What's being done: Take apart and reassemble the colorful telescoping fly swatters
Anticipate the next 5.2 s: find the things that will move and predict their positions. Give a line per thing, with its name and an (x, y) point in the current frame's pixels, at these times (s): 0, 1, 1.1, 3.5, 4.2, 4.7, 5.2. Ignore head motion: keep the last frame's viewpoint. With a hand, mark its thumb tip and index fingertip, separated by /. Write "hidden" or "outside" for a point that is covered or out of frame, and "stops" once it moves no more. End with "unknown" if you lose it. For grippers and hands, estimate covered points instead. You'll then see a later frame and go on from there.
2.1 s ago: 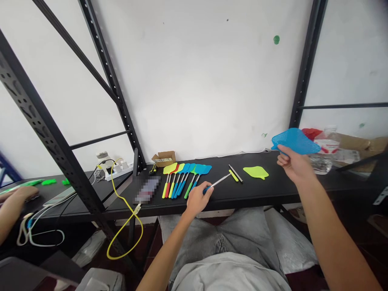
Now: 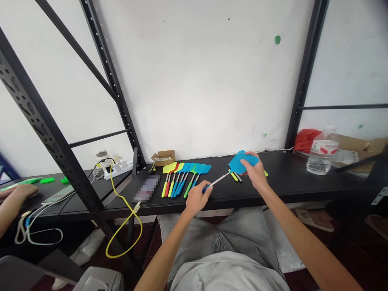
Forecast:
blue fly swatter head: (242, 162) (241, 163) (241, 163) (210, 167) stops
metal swatter rod with blue grip: (215, 183) (214, 181) (214, 182) (204, 181) stops

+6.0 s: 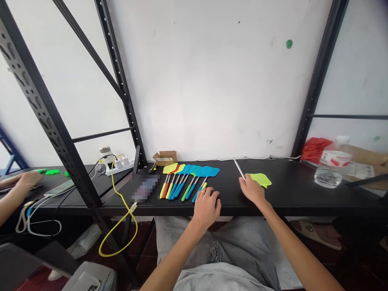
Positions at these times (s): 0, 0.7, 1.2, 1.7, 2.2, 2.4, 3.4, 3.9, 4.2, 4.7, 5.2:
lime swatter grip: (223, 186) (211, 190) (210, 190) (208, 187) (211, 189) (211, 188) (214, 190) stops
telescoping metal rod: (240, 171) (239, 170) (239, 170) (238, 177) (235, 178) (235, 178) (235, 178) (231, 179) (230, 178) stops
left hand: (218, 200)/(220, 195) (208, 197)/(216, 193) (205, 196)/(213, 180) (208, 192)/(212, 184) (210, 193)/(216, 185) (210, 193)/(216, 185) (211, 196)/(219, 189) stops
right hand: (241, 178)/(242, 182) (242, 176)/(244, 185) (238, 173)/(236, 177) (231, 176)/(227, 177) (230, 177)/(227, 179) (230, 177)/(227, 179) (228, 179)/(228, 183) (227, 179)/(224, 181) (232, 175)/(229, 177) (227, 179)/(224, 181) (250, 178)/(257, 169)

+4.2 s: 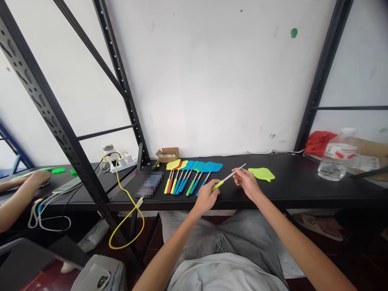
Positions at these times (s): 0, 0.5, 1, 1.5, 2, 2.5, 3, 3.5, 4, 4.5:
lime fly swatter head: (262, 173) (262, 173) (262, 173) (256, 171) (257, 162) (289, 151) (259, 152) (254, 153) (250, 156) (246, 156)
telescoping metal rod: (234, 172) (233, 173) (232, 172) (232, 172) (232, 172) (232, 173) (232, 173) (231, 173) (229, 174) (226, 174)
right hand: (236, 169)/(232, 171) (231, 173)/(228, 175) (253, 171)/(260, 163) (255, 174)/(262, 169) (268, 166)/(268, 166) (279, 160)/(280, 160) (252, 162)/(252, 163) (247, 164)/(248, 166) (243, 167)/(244, 171) (232, 173)/(230, 175)

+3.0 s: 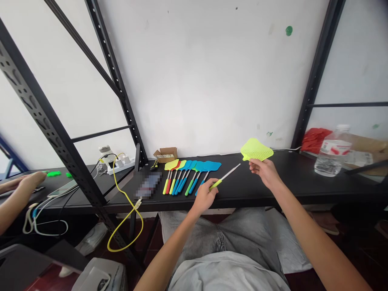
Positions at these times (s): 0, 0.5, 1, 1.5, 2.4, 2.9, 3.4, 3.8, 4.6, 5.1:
lime fly swatter head: (256, 150) (252, 152) (248, 155) (243, 155) (223, 166) (238, 155) (237, 162) (232, 167) (261, 152) (244, 144)
lime swatter grip: (215, 184) (215, 184) (214, 185) (215, 184) (216, 187) (216, 182) (219, 212) (212, 220) (208, 220) (207, 218)
telescoping metal rod: (230, 171) (229, 172) (227, 173) (224, 173) (218, 178) (223, 171) (226, 184) (220, 193) (234, 183) (225, 179)
left hand: (215, 189)/(220, 183) (215, 189)/(220, 182) (214, 189)/(220, 189) (215, 187)/(219, 177) (217, 191)/(220, 184) (212, 184)/(217, 176) (227, 188)/(227, 187) (224, 185)/(222, 194) (229, 191)/(225, 203) (225, 187)/(224, 192)
right hand: (250, 160)/(250, 161) (245, 162)/(246, 165) (241, 166)/(242, 169) (230, 171)/(228, 174) (222, 184)/(218, 178) (226, 173)/(223, 173) (227, 171)/(224, 175) (221, 178)/(220, 179) (245, 161)/(245, 163) (226, 173)/(223, 178)

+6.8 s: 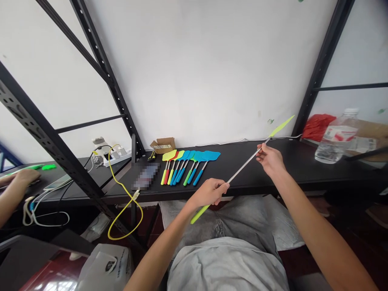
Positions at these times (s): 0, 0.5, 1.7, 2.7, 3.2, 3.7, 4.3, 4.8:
lime fly swatter head: (281, 126) (260, 114) (308, 123) (295, 139) (286, 151) (266, 149) (278, 145) (291, 145)
lime swatter grip: (199, 213) (198, 212) hidden (130, 181) (112, 166) (95, 165) (101, 169) (102, 172)
telescoping metal rod: (239, 171) (228, 162) (228, 160) (210, 159) (197, 158) (184, 158) (190, 158) (194, 159)
left hand: (230, 184)/(224, 196) (225, 176)/(222, 185) (198, 179)/(192, 188) (213, 173)/(215, 177) (187, 157)/(189, 166) (174, 156)/(175, 163) (166, 155)/(165, 165) (160, 157)/(158, 169)
right hand: (260, 142)/(259, 147) (226, 158)/(224, 166) (252, 143)/(250, 148) (243, 148)/(238, 151) (235, 153)/(229, 154) (243, 150)/(239, 151) (269, 144)/(258, 145) (277, 139)/(269, 148)

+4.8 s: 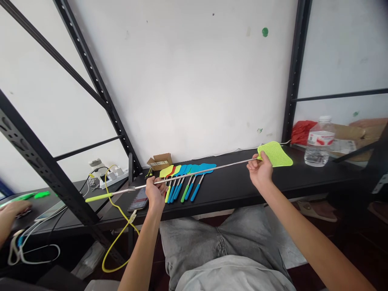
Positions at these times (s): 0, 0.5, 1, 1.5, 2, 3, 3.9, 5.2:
lime fly swatter head: (275, 154) (262, 159) (277, 155) (271, 157) (263, 159) (259, 159) (266, 158) (231, 149)
lime swatter grip: (98, 197) (106, 200) (122, 192) (128, 194) (134, 196) (176, 196) (190, 186) (208, 191)
telescoping metal rod: (189, 175) (187, 178) (200, 172) (201, 174) (200, 176) (217, 177) (225, 172) (219, 170)
left hand: (156, 176)/(155, 187) (175, 175)/(173, 188) (164, 174)/(163, 188) (172, 175)/(170, 189) (179, 173)/(184, 191) (196, 180)/(198, 197) (188, 177)/(190, 196) (215, 184)/(216, 195)
right hand: (263, 149)/(258, 158) (248, 154)/(239, 162) (264, 149)/(254, 156) (256, 153)/(245, 160) (248, 154)/(237, 162) (245, 157)/(233, 167) (252, 155)/(239, 164) (213, 176)/(208, 175)

